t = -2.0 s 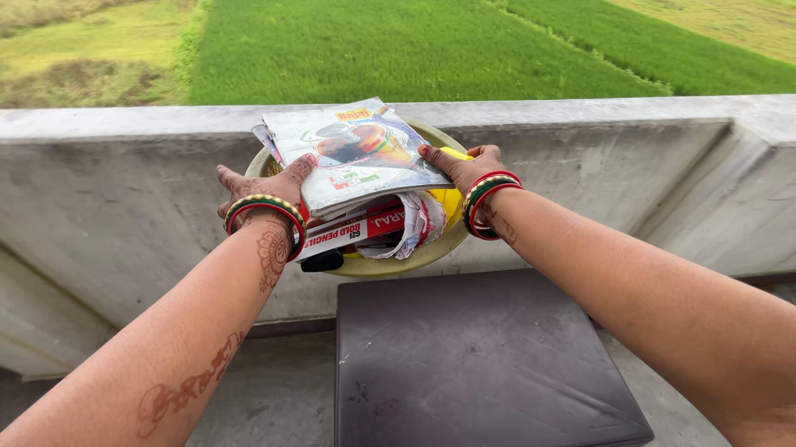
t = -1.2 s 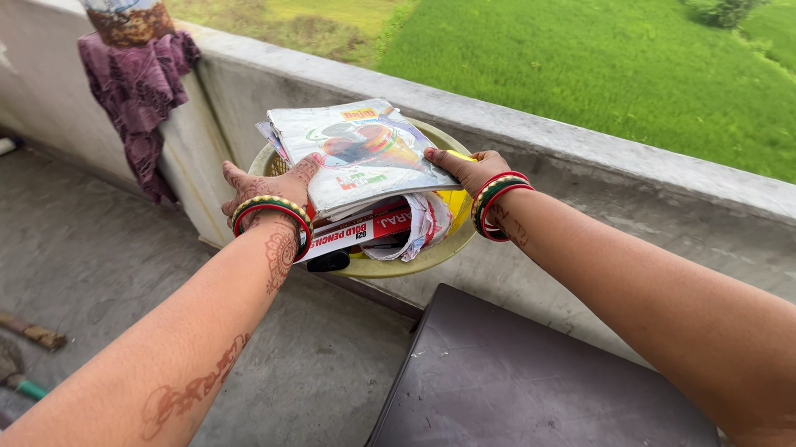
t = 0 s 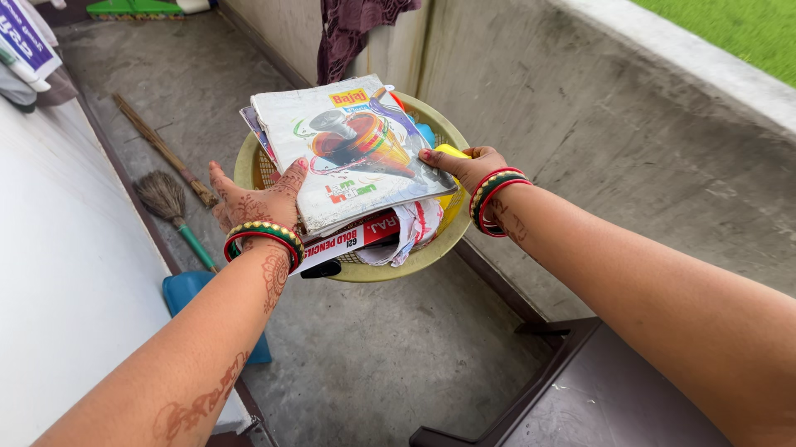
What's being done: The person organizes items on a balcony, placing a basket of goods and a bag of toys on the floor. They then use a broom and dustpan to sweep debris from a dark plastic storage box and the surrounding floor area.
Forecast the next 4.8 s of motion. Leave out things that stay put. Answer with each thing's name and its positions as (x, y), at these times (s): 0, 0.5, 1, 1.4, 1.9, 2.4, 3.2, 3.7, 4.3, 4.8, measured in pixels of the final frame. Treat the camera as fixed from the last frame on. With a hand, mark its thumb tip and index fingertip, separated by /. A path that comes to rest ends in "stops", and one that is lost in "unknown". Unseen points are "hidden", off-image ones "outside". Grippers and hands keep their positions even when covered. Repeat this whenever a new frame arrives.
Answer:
olive-green plastic basket filled with booklets and small goods: (353, 184) (325, 195) (316, 239) (326, 270) (332, 279) (332, 285) (299, 326) stops
left hand: (305, 170)/(203, 168) (290, 233)/(216, 244) (298, 280)/(238, 288) (300, 303)/(252, 308) (308, 311)/(266, 312) (299, 315)/(259, 315) (313, 322)/(291, 306) (318, 296)/(311, 284) (302, 234)/(301, 225) (326, 204)/(322, 201)
right hand: (426, 153)/(459, 159) (372, 203)/(405, 197) (360, 252)/(386, 242) (357, 281)/(379, 273) (362, 294)/(382, 287) (357, 301)/(379, 294) (341, 314)/(357, 296) (323, 299)/(322, 285) (309, 232)/(304, 224) (339, 199)/(333, 196)

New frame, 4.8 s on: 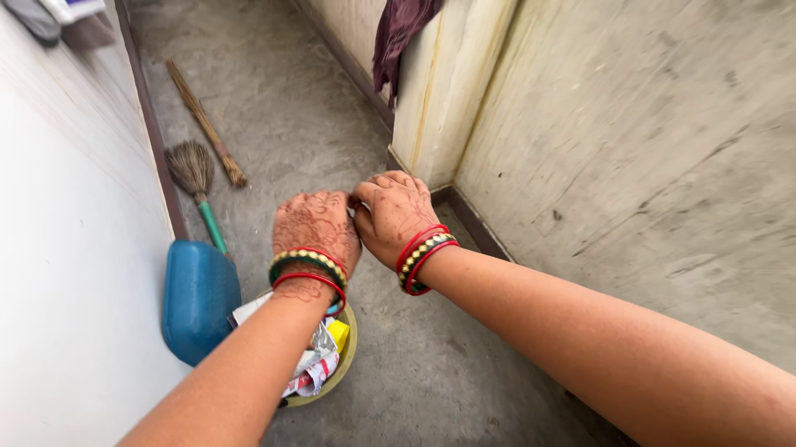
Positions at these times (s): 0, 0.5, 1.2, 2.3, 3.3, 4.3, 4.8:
left hand: (344, 213)/(341, 207) (400, 248)/(397, 235) (592, 292)/(596, 274) outside unknown
right hand: (360, 210)/(354, 203) (401, 245)/(412, 232) (613, 308)/(621, 292) outside unknown

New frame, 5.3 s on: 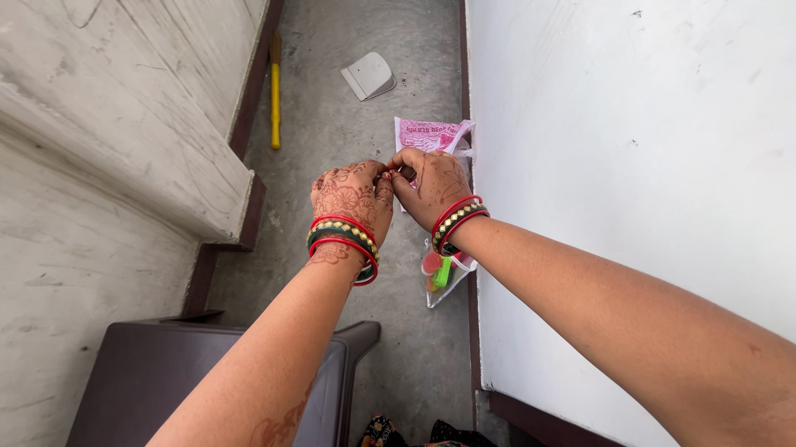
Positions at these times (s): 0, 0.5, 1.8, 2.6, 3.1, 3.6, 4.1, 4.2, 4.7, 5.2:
clear plastic bag of colourful toys: (443, 269) (443, 269) (487, 244) (427, 208) (389, 211) (377, 214) (358, 199) (353, 188) (262, 234) (247, 296)
left hand: (384, 178)/(385, 176) (445, 179)/(442, 178) (490, 224)/(479, 220) (434, 194)/(414, 180) (378, 195)/(386, 155) (338, 186)/(337, 148) (308, 146)/(276, 106) (298, 153)/(265, 110) (239, 171)/(209, 132) (136, 261)/(99, 214)
right hand: (393, 174)/(394, 170) (448, 180)/(454, 185) (483, 252)/(489, 238) (447, 220)/(432, 209) (399, 190)/(388, 190) (363, 189)/(349, 185) (339, 90)/(333, 94) (336, 72)/(328, 77) (298, 139)/(276, 125) (183, 264)/(196, 210)

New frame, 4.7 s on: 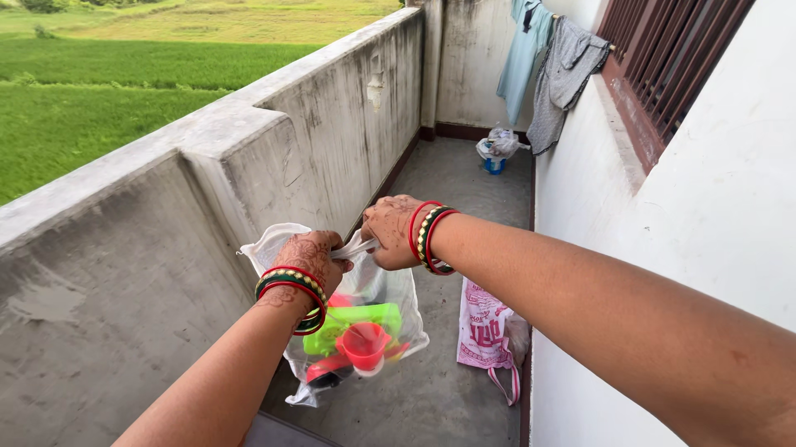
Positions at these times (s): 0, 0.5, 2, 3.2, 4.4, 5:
clear plastic bag of colourful toys: (345, 318) (325, 363) outside hidden hidden hidden
left hand: (351, 267)/(342, 247) (308, 289)/(297, 270) outside unknown
right hand: (384, 254)/(374, 248) (328, 291)/(338, 271) outside unknown

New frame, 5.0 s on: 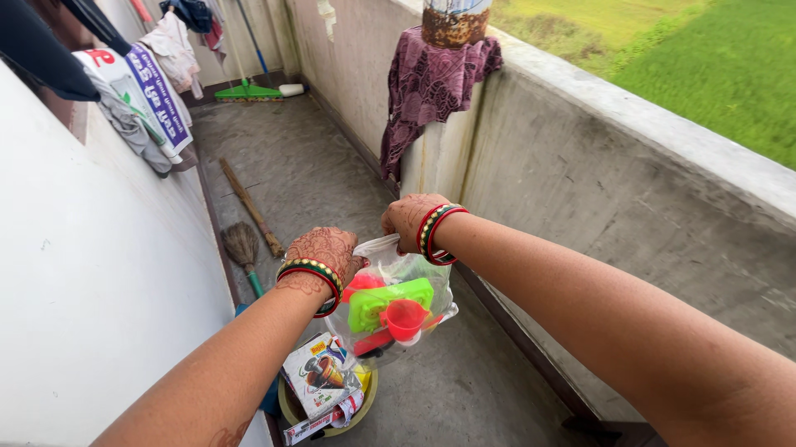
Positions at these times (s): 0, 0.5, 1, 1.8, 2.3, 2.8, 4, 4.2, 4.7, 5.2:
clear plastic bag of colourful toys: (389, 303) (379, 263) (382, 246) (367, 235) (324, 237) (320, 276) (340, 235) stops
left hand: (368, 264)/(350, 254) (347, 239)/(338, 224) (355, 232)/(341, 229) (357, 248)/(353, 242) (341, 270)/(334, 267) (336, 327)/(331, 325) (335, 268)/(335, 262) (347, 236)/(348, 229) (391, 190)/(395, 187) (428, 173)/(431, 172)
right hand: (404, 255)/(391, 240) (387, 219)/(373, 219) (383, 201)/(379, 197) (361, 229)/(357, 225) (327, 255)/(317, 246) (316, 292)/(314, 290) (341, 258)/(337, 255) (350, 229)/(350, 226) (394, 190)/(397, 186) (429, 174)/(432, 173)

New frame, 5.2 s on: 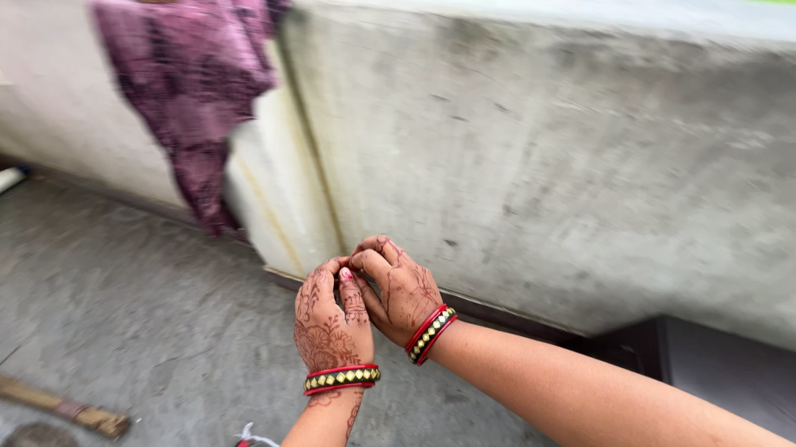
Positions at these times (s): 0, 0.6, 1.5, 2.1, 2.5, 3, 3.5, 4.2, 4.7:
left hand: (346, 272)/(345, 261) (536, 342)/(526, 314) outside/(731, 405) outside outside outside outside outside outside
right hand: (352, 276)/(353, 267) (550, 344)/(542, 324) outside/(783, 432) outside outside outside outside outside outside

